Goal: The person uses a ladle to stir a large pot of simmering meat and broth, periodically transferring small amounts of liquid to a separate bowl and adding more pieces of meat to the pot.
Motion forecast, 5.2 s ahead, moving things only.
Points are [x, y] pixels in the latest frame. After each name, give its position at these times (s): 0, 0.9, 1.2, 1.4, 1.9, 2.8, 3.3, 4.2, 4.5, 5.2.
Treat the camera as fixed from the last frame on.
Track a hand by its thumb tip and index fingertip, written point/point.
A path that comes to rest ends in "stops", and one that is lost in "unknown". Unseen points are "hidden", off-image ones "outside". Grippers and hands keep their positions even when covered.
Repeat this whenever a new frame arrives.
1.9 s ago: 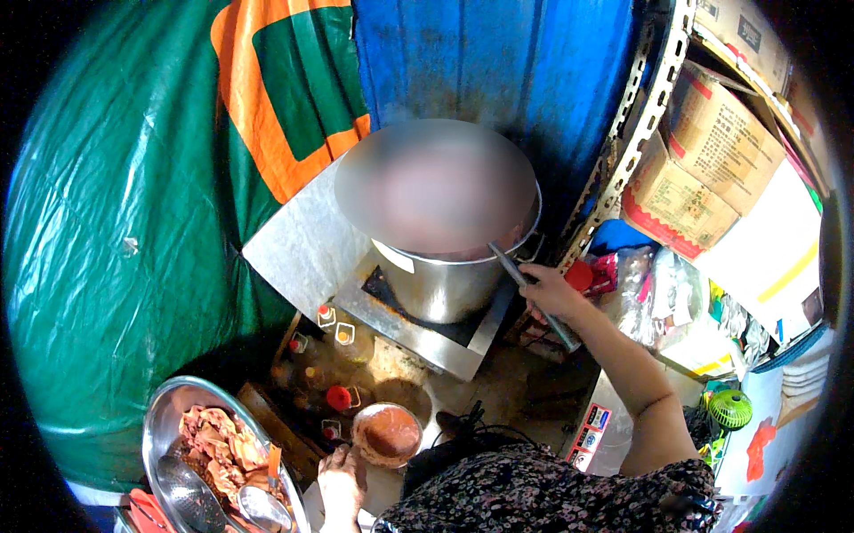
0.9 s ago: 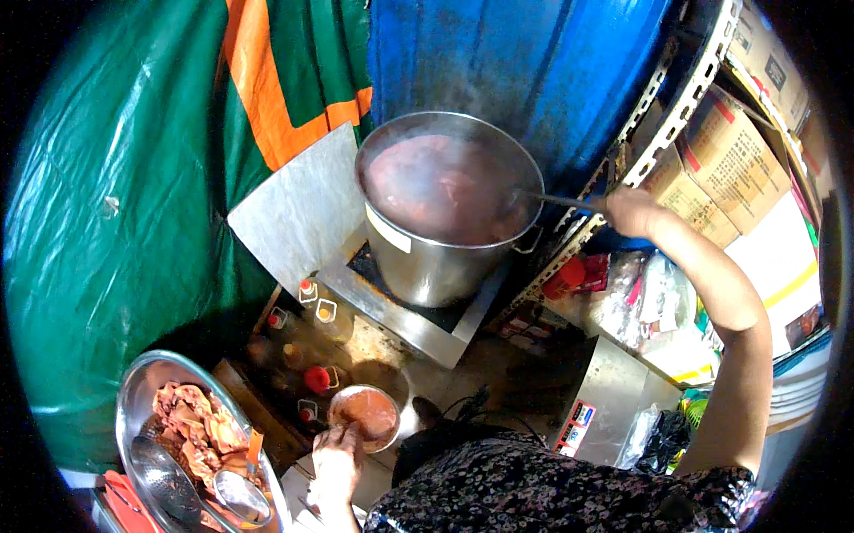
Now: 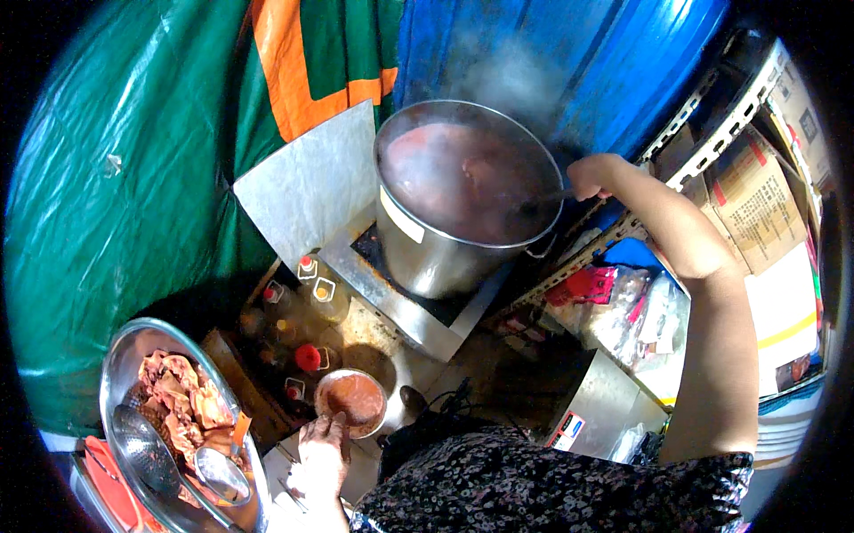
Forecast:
long-handled steel ladle: [554, 199] [547, 210] [536, 187] [495, 177] [454, 191] [549, 201] [517, 256] [528, 223] [553, 215] [561, 239]
left hand: [341, 437]/[338, 418] [325, 451]/[327, 426] [323, 456]/[319, 435] [323, 452]/[321, 433] [326, 460]/[322, 443] [348, 463]/[346, 447] [347, 466]/[343, 452] [356, 454]/[351, 435] [355, 455]/[351, 435] [369, 443]/[369, 426]
right hand: [585, 197]/[589, 193] [580, 215]/[576, 211] [578, 198]/[580, 193] [547, 193]/[553, 192] [486, 191]/[487, 179] [576, 231]/[576, 227] [536, 292]/[537, 283] [556, 229]/[544, 222] [587, 229]/[581, 225] [576, 264]/[569, 248]

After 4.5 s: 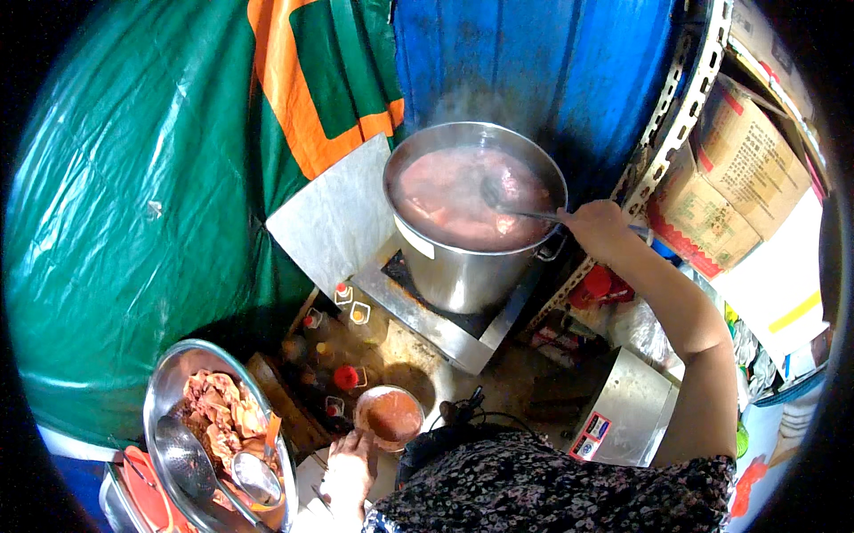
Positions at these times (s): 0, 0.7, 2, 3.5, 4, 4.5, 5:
long-handled steel ladle: [544, 216] [562, 238] [551, 198] [486, 181] [460, 192] [525, 168] [565, 239]
left hand: [372, 452]/[369, 433] [384, 439]/[384, 423] [376, 437]/[375, 423] [378, 432]/[380, 415] [370, 449]/[367, 432] [385, 439]/[384, 427] [397, 438]/[396, 429]
right hand: [578, 223]/[574, 221] [578, 261]/[573, 247] [549, 219]/[554, 218] [489, 197]/[491, 199] [454, 196]/[457, 201] [546, 212]/[552, 210] [601, 269]/[602, 259]

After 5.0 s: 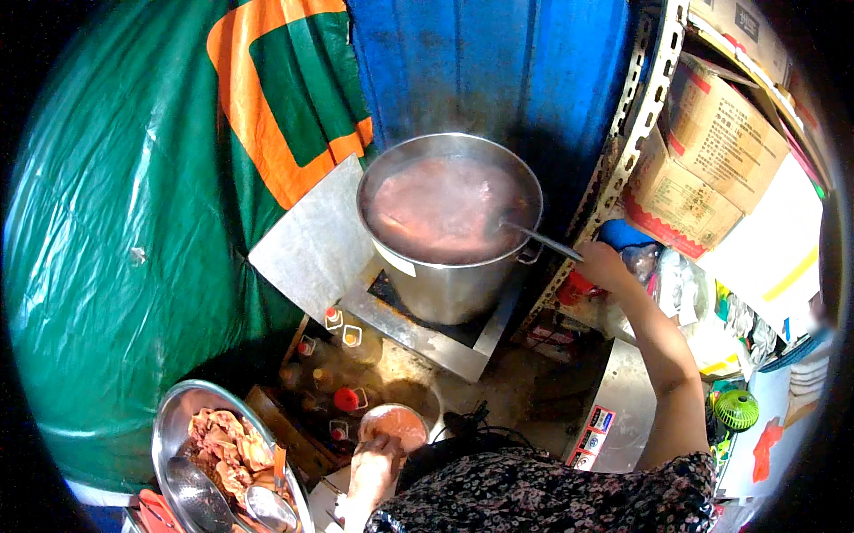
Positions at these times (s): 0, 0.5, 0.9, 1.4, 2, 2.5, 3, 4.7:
long-handled steel ladle: [542, 240] [517, 234] [516, 219] [502, 218] [509, 220] [497, 203] [479, 220] [418, 240]
left hand: [400, 457]/[397, 448] [396, 454]/[396, 446] [395, 450]/[394, 443] [396, 458]/[394, 448] [394, 457]/[392, 445] [385, 454]/[384, 445] [390, 461]/[384, 449] [384, 467]/[379, 456]
right hand: [582, 265]/[581, 255] [537, 250]/[538, 249] [546, 245]/[547, 234] [544, 239]/[537, 221] [537, 229]/[540, 228] [536, 215]/[537, 214] [503, 229]/[503, 228] [440, 245]/[444, 246]

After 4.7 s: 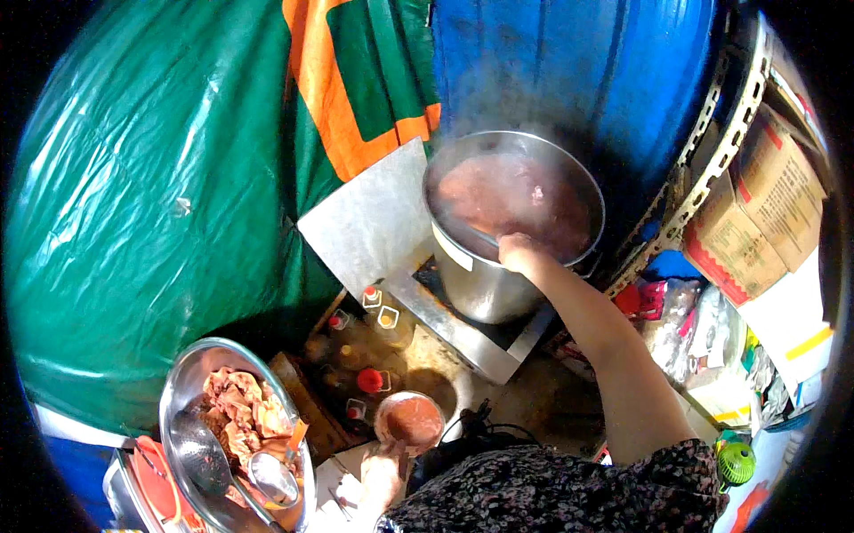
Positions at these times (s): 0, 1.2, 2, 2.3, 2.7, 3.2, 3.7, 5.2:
long-handled steel ladle: [483, 236] hidden [596, 275] [593, 252] [570, 209] [555, 202] [536, 190] [493, 179]
right hand: [505, 245]/[507, 247] [543, 255]/[546, 244] [636, 305]/[639, 290] [611, 277]/[618, 269] [570, 240]/[568, 245] [551, 219]/[553, 223] [534, 184]/[537, 187] [491, 174]/[492, 177]

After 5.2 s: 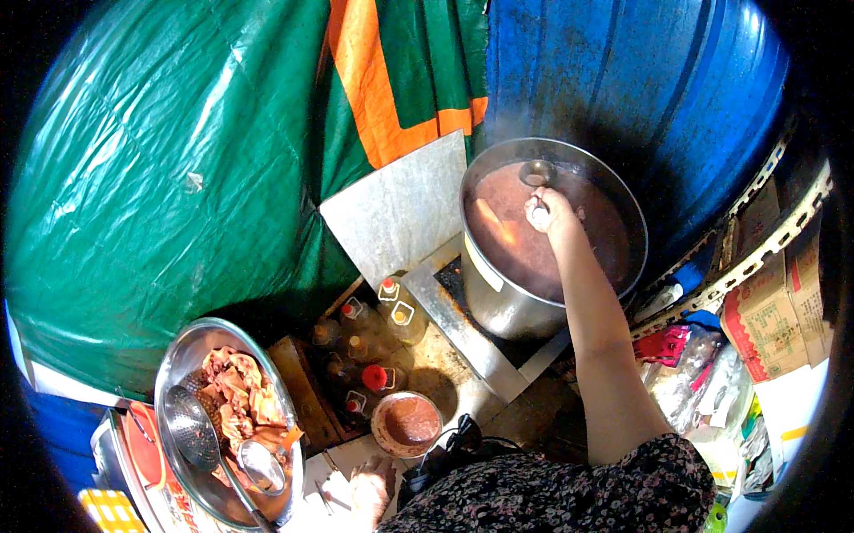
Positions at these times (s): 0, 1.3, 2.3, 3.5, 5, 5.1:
long-handled steel ladle: [536, 195] [524, 226] [539, 348] [424, 445] [279, 508] [270, 503]
left hand: [396, 472]/[392, 463] [397, 477]/[395, 467] outside/[351, 522] outside outside outside
right hand: [535, 188]/[536, 193] [527, 234]/[530, 235] [576, 357]/[554, 363] [443, 461]/[444, 452] [303, 526]/[305, 521] [295, 521]/[301, 519]

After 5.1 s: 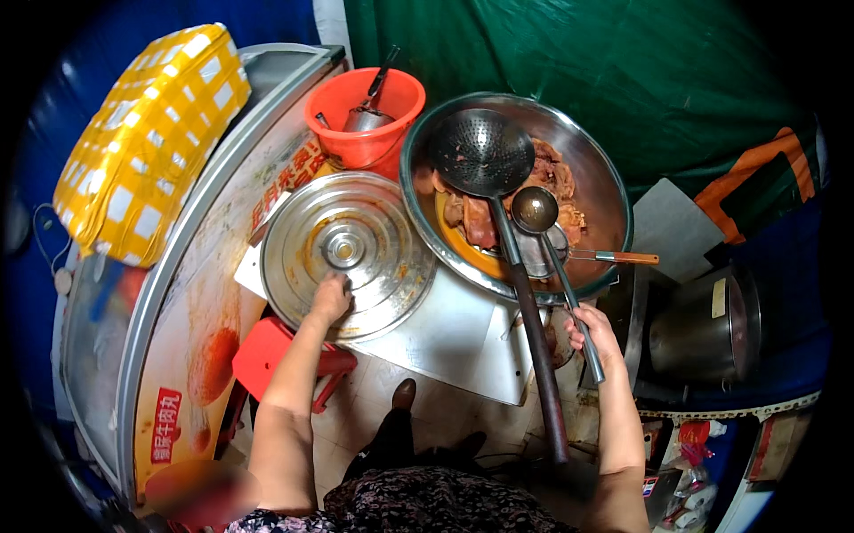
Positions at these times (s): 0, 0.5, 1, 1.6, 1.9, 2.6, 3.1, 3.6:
long-handled steel ladle: [559, 274] [557, 292] [557, 292] [557, 292] [557, 292] [557, 292] hidden hidden
round steel pot lid: [344, 249] [352, 245] [347, 255] [257, 250] [287, 195] [758, 283] [742, 310] [736, 321]
left hand: [347, 295]/[345, 280] [342, 256]/[346, 243] [334, 258]/[337, 243] [240, 233]/[244, 219] [310, 179]/[318, 155] [765, 283]/[768, 276] [747, 311]/[748, 307] [740, 320]/[742, 316]
right hand: [580, 308]/[573, 312] [606, 351]/[599, 352] [545, 479]/[548, 474] [562, 479]/[567, 472] [599, 498]/[605, 490] outside outside [616, 522]/[614, 525]

